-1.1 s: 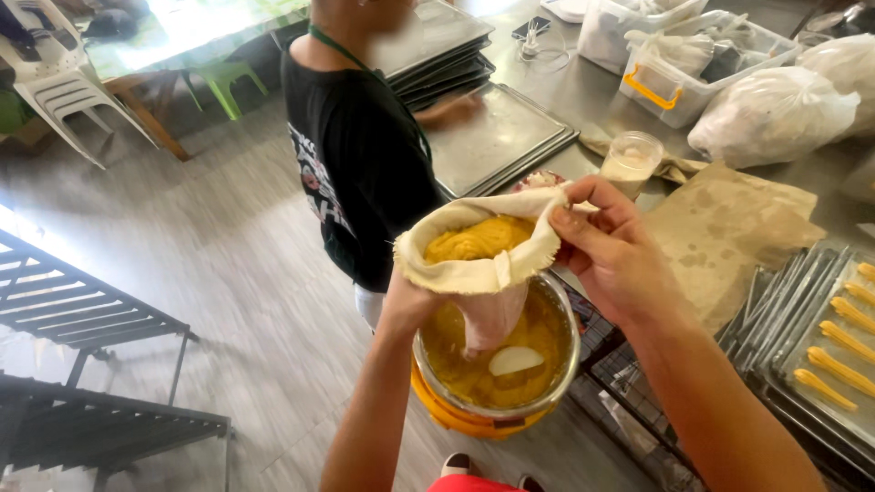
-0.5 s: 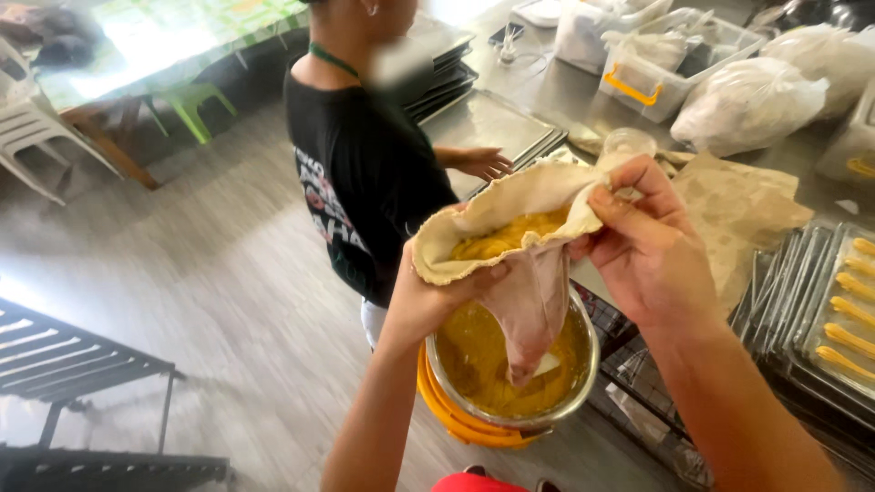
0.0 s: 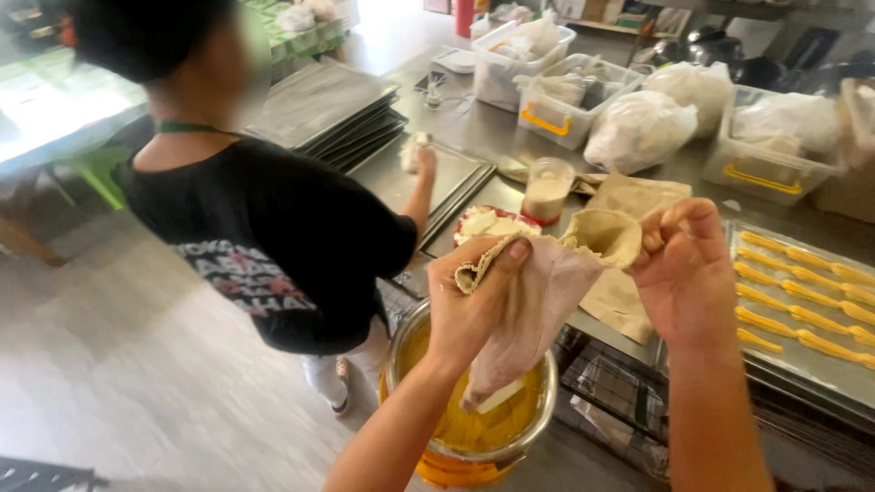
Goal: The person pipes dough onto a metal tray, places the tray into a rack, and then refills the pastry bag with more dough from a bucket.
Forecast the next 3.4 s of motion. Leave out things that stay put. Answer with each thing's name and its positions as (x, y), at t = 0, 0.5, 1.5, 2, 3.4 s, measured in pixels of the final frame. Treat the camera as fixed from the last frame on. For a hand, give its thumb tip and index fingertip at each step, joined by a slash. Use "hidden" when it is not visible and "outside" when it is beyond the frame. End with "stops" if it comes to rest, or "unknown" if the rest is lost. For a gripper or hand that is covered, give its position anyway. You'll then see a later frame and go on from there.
white cloth pastry bag: (533, 303) (572, 307) (554, 298) (552, 310) outside
left hand: (518, 253)/(524, 252) (588, 247)/(569, 241) (591, 341)/(569, 256) (581, 303)/(580, 272) outside
right hand: (640, 242)/(651, 226) (607, 246)/(598, 233) (558, 232)/(546, 238) (531, 201)/(546, 249) outside

